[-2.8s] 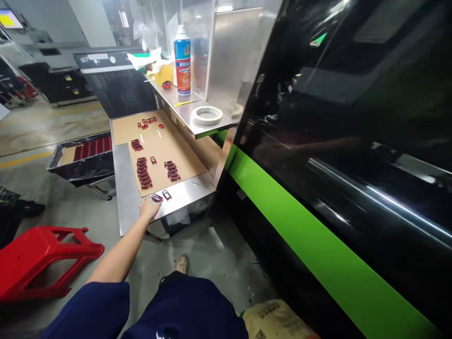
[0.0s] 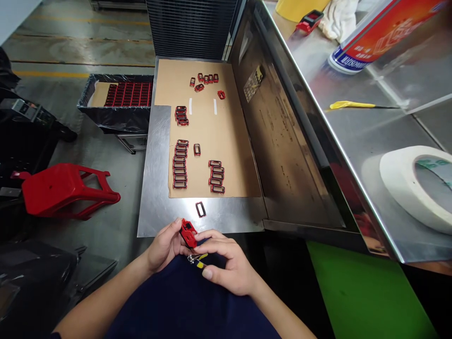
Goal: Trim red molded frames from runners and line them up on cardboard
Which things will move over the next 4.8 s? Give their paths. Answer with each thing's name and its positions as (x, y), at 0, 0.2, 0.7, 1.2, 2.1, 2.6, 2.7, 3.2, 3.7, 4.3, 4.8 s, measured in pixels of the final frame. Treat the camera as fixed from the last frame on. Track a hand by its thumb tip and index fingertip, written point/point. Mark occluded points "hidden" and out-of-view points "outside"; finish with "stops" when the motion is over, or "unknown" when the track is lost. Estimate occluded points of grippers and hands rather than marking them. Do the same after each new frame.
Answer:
small metal nippers with yellow grips: (197, 260) (199, 259) (232, 211) (241, 212) (232, 212) (220, 239) (219, 240) (220, 233) (227, 217) (240, 210) (240, 209)
red and black molded frame: (189, 234) (189, 233) (190, 212) (197, 160) (208, 83) stops
red and black molded frame: (201, 209) (201, 209) (201, 209) (201, 209) (196, 209) (198, 237) (199, 237) (195, 232) (206, 113) (203, 91) (203, 91)
left hand: (182, 217)/(194, 230) (184, 217)/(193, 231) (192, 196)/(201, 207) unknown
right hand: (204, 273)/(195, 251) (204, 271)/(195, 250) (235, 213)/(228, 213) (246, 214)/(236, 213) (234, 212)/(230, 213) (215, 248)/(212, 241) (217, 250)/(214, 246) (222, 240)/(219, 240) (228, 214)/(226, 222) (241, 210)/(236, 216) (241, 209)/(237, 215)

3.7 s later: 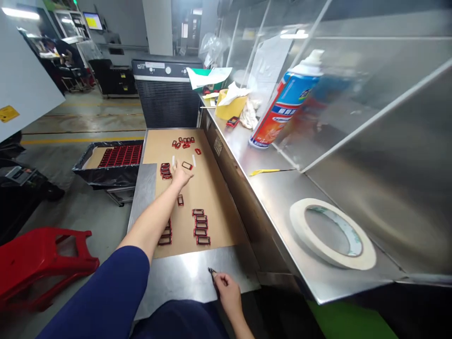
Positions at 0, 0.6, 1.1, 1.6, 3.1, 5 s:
small metal nippers with yellow grips: (213, 274) (225, 264) (225, 262) (225, 263) (224, 265) (228, 261)
red and black molded frame: (187, 166) (184, 149) stops
red and black molded frame: (180, 200) (180, 200) (183, 196) (184, 214) (180, 243) hidden
left hand: (195, 178)/(183, 167) (185, 212)/(185, 203) (185, 201)/(184, 188) (175, 211)/(190, 205) (173, 257)/(184, 228) (168, 172)/(168, 165)
right hand: (214, 270)/(215, 281) (226, 263)/(225, 271) (227, 261)/(226, 269) (226, 261)/(225, 269) (226, 262)/(226, 269) (229, 260)/(226, 266)

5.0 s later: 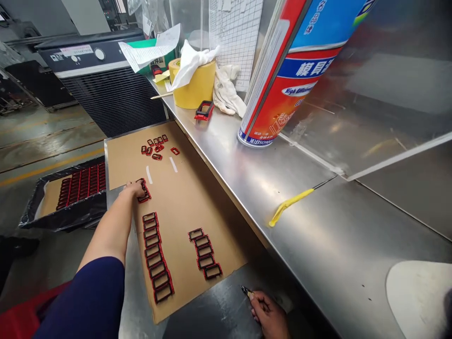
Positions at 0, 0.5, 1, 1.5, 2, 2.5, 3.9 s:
small metal nippers with yellow grips: (248, 294) (247, 292) (248, 297) (249, 302) outside outside outside
small bunch of red and black frames: (143, 190) (162, 192) (192, 222) (190, 227) stops
red and black molded frame: (213, 272) (213, 272) (213, 272) (214, 283) outside outside outside
left hand: (144, 195)/(142, 184) (161, 201)/(162, 188) (190, 229)/(190, 208) (213, 295)/(215, 291) outside outside outside

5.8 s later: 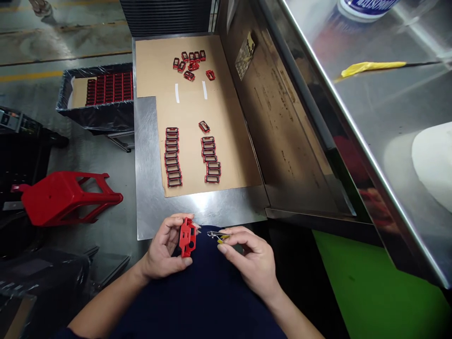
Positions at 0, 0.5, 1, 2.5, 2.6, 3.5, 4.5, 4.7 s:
small metal nippers with yellow grips: (217, 236) (227, 204) (227, 203) hidden (229, 199) (230, 201) (210, 246) (206, 254)
red and black molded frame: (188, 237) (178, 191) (177, 190) (176, 149) stops
long row of red and black frames: (172, 156) (172, 156) (173, 154) (173, 132) (173, 127) (170, 122) stops
red and black molded frame: (204, 126) (204, 126) (204, 126) (204, 126) (204, 126) (205, 127) (190, 237) (192, 242)
left hand: (191, 262)/(185, 225) (181, 195)/(174, 185) (174, 194)/(178, 179) (182, 106)/(176, 99) (185, 110)/(180, 101) (200, 129)/(210, 123) (182, 242)/(190, 216) (186, 251)/(194, 223)
right hand: (221, 243)/(225, 245) (227, 203)/(228, 208) (228, 202)/(228, 207) unknown

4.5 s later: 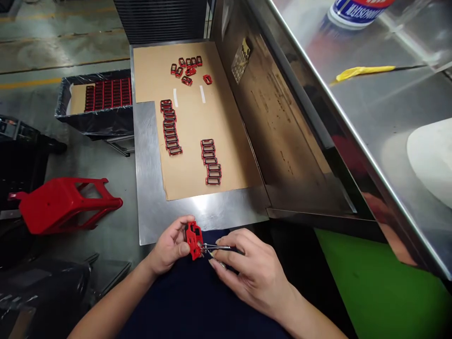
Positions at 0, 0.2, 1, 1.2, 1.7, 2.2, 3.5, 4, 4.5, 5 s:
small metal nippers with yellow grips: (215, 249) (212, 257) (225, 269) (222, 270) (224, 270) (221, 270) (230, 220) (237, 204) hidden hidden
red and black molded frame: (194, 240) (197, 245) (204, 264) (204, 263) (204, 260) (205, 261) (199, 251) (175, 158) (175, 148) (173, 148)
left hand: (187, 246)/(193, 219) (192, 254)/(198, 226) (200, 280)/(216, 238) (203, 278)/(214, 235) (204, 276)/(212, 232) (206, 276)/(213, 235) (199, 274)/(199, 234) (184, 157)/(168, 155) (183, 152)/(179, 143) (203, 144)/(207, 142)
right hand: (217, 257)/(213, 255) (213, 266)/(211, 265) (220, 277)/(217, 277) (218, 276)/(215, 276) (217, 275)/(215, 275) (218, 279)/(214, 279) (233, 225)/(234, 228) (239, 206)/(238, 209) unknown

